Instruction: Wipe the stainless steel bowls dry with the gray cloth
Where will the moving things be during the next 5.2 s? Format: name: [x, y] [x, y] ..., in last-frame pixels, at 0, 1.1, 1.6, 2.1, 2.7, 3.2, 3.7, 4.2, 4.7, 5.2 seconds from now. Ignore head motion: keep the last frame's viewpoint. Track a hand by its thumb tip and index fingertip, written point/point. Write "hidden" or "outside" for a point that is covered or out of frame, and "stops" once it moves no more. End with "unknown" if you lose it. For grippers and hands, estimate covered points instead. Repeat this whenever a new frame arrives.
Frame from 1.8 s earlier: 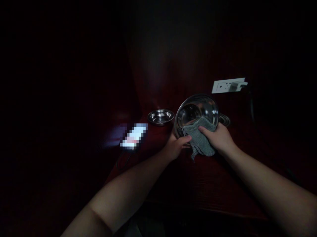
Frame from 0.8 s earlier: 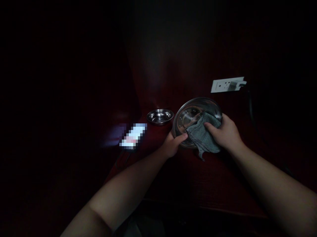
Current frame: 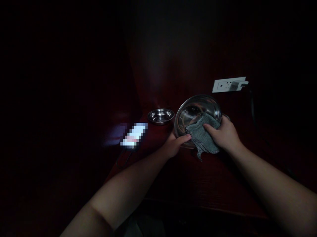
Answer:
large stainless steel bowl: [198, 120] [197, 122] [196, 121] [198, 123] [197, 124] [196, 122] [194, 123] [189, 121] [186, 118] [185, 118]
gray cloth: [204, 135] [202, 138] [201, 139] [205, 136] [206, 136] [206, 134] [203, 136] [197, 139] [190, 134] [188, 133]
left hand: [192, 137]/[190, 125] [194, 142]/[193, 128] [193, 140]/[192, 128] [190, 137]/[192, 130] [188, 135]/[189, 129] [188, 133]/[189, 128] [192, 138]/[188, 124] [186, 131]/[186, 125] [186, 130]/[181, 123] [185, 130]/[179, 122]
right hand: [205, 124]/[210, 118] [202, 127]/[205, 121] [198, 129]/[202, 122] [204, 126]/[208, 118] [207, 125]/[209, 120] [208, 122]/[212, 123] [205, 124]/[212, 122] [197, 133]/[195, 132] [194, 138]/[186, 133] [195, 143]/[182, 132]

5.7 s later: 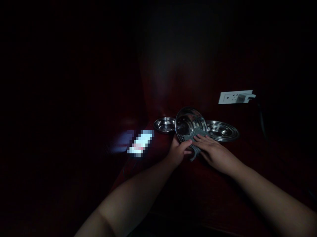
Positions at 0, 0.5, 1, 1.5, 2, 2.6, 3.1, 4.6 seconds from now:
large stainless steel bowl: [191, 127] [191, 127] [192, 127] [194, 127] [196, 126] [196, 127] [193, 125] [202, 128]
gray cloth: [196, 142] [195, 142] [196, 145] [196, 147] [198, 152] [196, 153] [198, 153] hidden
left hand: [192, 141]/[186, 132] [191, 141]/[186, 132] [194, 142]/[187, 132] [197, 145]/[188, 130] [192, 142]/[192, 134] [195, 144]/[192, 135] [196, 145]/[190, 133] [210, 157]/[194, 130]
right hand: [201, 150]/[190, 142] [202, 154]/[190, 143] [203, 157]/[190, 145] [200, 156]/[190, 144] [202, 155]/[192, 146] [201, 155]/[190, 145] [195, 162]/[189, 144] [196, 139]/[195, 142]

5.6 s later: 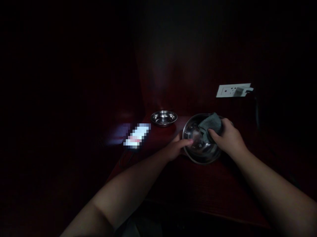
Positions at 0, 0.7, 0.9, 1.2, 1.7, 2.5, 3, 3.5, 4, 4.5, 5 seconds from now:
large stainless steel bowl: [203, 138] [200, 136] [198, 134] [198, 133] [202, 134] [205, 139] [200, 136] [200, 135] [201, 133] [205, 141] [199, 136]
gray cloth: [210, 126] [207, 127] [202, 131] [198, 136] [196, 140] [199, 131] [196, 138] [194, 145] [192, 141] [201, 130] [198, 141]
left hand: [192, 141]/[193, 132] [192, 143]/[190, 130] [193, 143]/[189, 128] [193, 143]/[189, 128] [195, 140]/[192, 128] [195, 143]/[193, 130] [192, 140]/[190, 128] [192, 139]/[189, 128] [194, 140]/[191, 128] [198, 147]/[196, 130] [197, 145]/[192, 126]
right hand: [210, 130]/[215, 123] [212, 130]/[210, 128] [208, 134]/[206, 132] [203, 140]/[201, 139] [194, 146]/[193, 146] [206, 133]/[202, 130] [202, 141]/[200, 139] [198, 148]/[196, 147] [192, 146]/[191, 143] [203, 131]/[202, 128] [203, 141]/[201, 141]

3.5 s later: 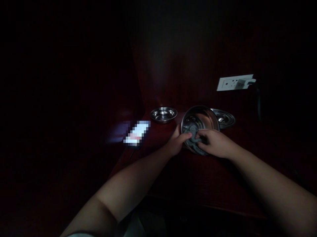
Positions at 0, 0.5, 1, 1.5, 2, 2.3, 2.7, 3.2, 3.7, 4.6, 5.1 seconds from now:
large stainless steel bowl: [200, 130] [201, 128] [205, 135] [200, 130] [200, 128] [203, 129] [206, 132] [200, 129] stops
gray cloth: [195, 140] [192, 136] [201, 125] [198, 136] [195, 145] [193, 141] [198, 125] [197, 132] [193, 143] [197, 151] [197, 150]
left hand: [192, 134]/[189, 123] [194, 135]/[191, 123] [199, 142]/[196, 125] [197, 139]/[192, 121] [196, 137]/[191, 121] [196, 137]/[193, 123] [198, 142]/[196, 123] [196, 140]/[192, 122] stops
right hand: [198, 143]/[196, 142] [193, 142]/[191, 139] [203, 126]/[202, 123] [203, 136]/[201, 136] [194, 144]/[191, 143] [192, 140]/[190, 139] [200, 127]/[198, 122] [203, 131]/[199, 126] [196, 143]/[190, 141] [193, 144]/[192, 144] [195, 145]/[192, 145]

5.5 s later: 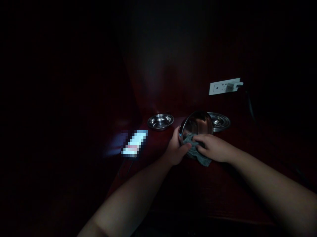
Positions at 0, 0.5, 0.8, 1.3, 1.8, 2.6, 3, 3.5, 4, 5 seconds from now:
gray cloth: [196, 149] [199, 156] [196, 151] [198, 138] [198, 154] [198, 137] [196, 147] [196, 135] [198, 134] [198, 133]
left hand: [193, 144]/[187, 126] [194, 146]/[188, 126] [195, 146]/[189, 126] [194, 144]/[188, 126] [196, 147]/[190, 127] [194, 145]/[190, 127] [193, 143]/[189, 127] [194, 144]/[189, 126] [194, 144]/[190, 126] [187, 137]/[183, 126]
right hand: [198, 147]/[196, 148] [194, 151]/[192, 151] [192, 147]/[189, 146] [198, 135]/[198, 134] [194, 148]/[193, 149] [199, 134]/[198, 131] [194, 145]/[194, 145] [199, 133]/[198, 130] stops

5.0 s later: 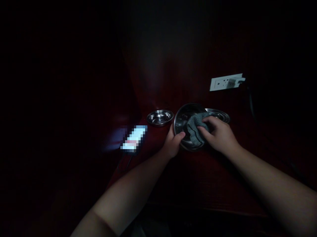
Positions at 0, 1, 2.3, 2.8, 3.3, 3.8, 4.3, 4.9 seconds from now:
large stainless steel bowl: [192, 127] [197, 129] [202, 131] [201, 133] [196, 130] [196, 130] [201, 130] [196, 127]
gray cloth: [197, 128] [196, 128] [191, 137] [199, 120] [194, 133] [189, 135] [201, 125] [196, 145]
left hand: [185, 133]/[182, 121] [190, 137]/[187, 122] [195, 140]/[191, 124] [197, 142]/[192, 122] [195, 141]/[187, 119] [194, 138]/[187, 120] [199, 143]/[191, 119] [194, 139]/[187, 121]
right hand: [199, 128]/[199, 125] [201, 127]/[200, 123] [190, 139]/[190, 138] [204, 122]/[200, 117] [197, 132]/[196, 130] [188, 138]/[185, 135] [205, 122]/[204, 117] [193, 142]/[190, 141]

